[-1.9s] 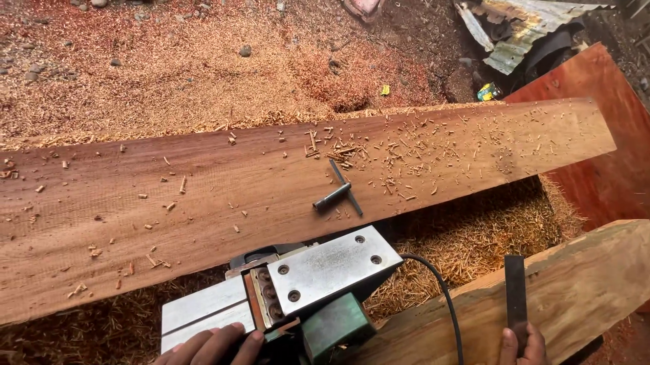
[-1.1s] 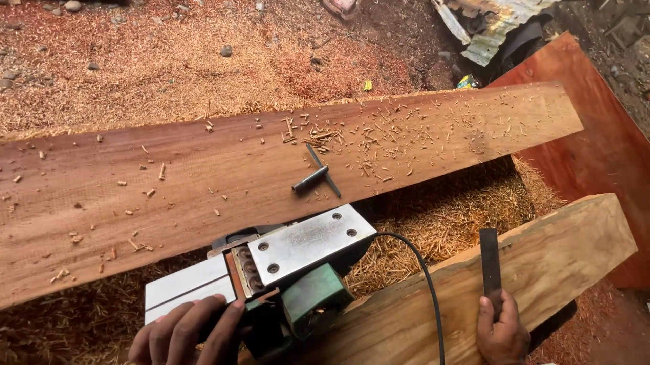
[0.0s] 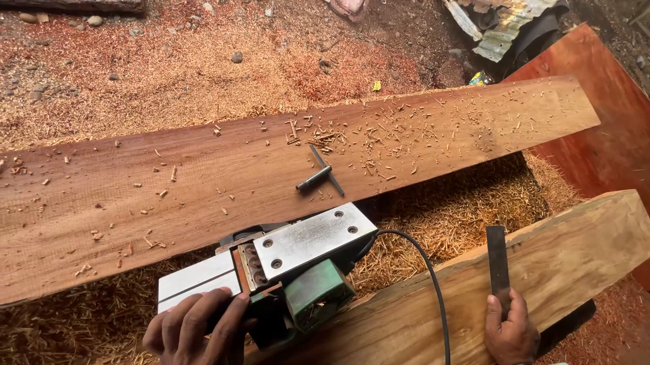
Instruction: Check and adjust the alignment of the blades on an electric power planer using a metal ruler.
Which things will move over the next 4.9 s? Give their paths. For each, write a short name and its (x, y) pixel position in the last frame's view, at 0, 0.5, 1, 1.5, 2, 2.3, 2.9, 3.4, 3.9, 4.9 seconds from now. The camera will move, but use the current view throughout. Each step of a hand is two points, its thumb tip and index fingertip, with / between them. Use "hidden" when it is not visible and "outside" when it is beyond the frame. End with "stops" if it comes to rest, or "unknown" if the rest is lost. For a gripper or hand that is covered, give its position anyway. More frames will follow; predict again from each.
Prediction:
metal try square ruler: (499, 269) (494, 267) (493, 212) (327, 196) (302, 229) (290, 237) (280, 233) (268, 238) (261, 241) (263, 236)
left hand: (250, 306)/(246, 297) (253, 313)/(247, 294) (249, 314)/(247, 297) (249, 321)/(244, 300) (248, 308)/(249, 292) (240, 312)/(247, 295) (240, 301)/(241, 287) (237, 299)/(241, 286) (239, 295)/(241, 285) (240, 296)/(243, 281)
right hand: (491, 302)/(510, 292) (489, 298)/(506, 288) (496, 240)/(499, 216) (356, 208)/(334, 180) (329, 226)/(304, 211) (327, 227)/(305, 221) (318, 230)/(286, 220) (306, 233)/(275, 220) (301, 236)/(262, 224) (299, 231)/(282, 225)

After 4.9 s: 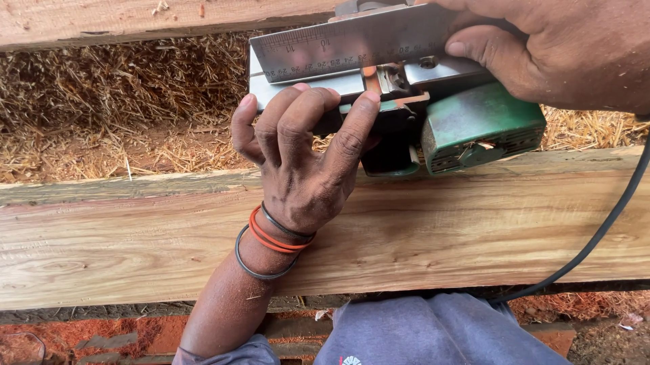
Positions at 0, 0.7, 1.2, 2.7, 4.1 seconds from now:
left hand: (357, 111)/(375, 85) (357, 112)/(375, 86) (357, 112)/(372, 87) (358, 110)/(373, 84) (361, 103)/(374, 70)
right hand: (465, 38)/(439, 21) (464, 38)/(455, 41) (465, 37)/(453, 36) (460, 30)/(466, 41) unknown

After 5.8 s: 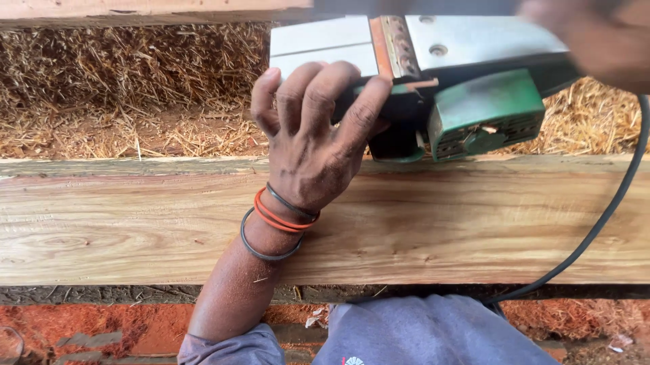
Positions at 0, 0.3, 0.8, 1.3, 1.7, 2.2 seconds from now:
metal try square ruler: (467, 6) (576, 31) (571, 51) (574, 51) (566, 57) (567, 57)
left hand: (375, 101)/(382, 75) (368, 107)/(381, 83) (369, 111)/(383, 89) (361, 115)/(379, 96) stops
right hand: (543, 20)/(543, 25) (632, 26)/outside (637, 64)/(613, 15) (627, 12)/(615, 29) (606, 16)/(596, 26) (592, 17)/(584, 26)

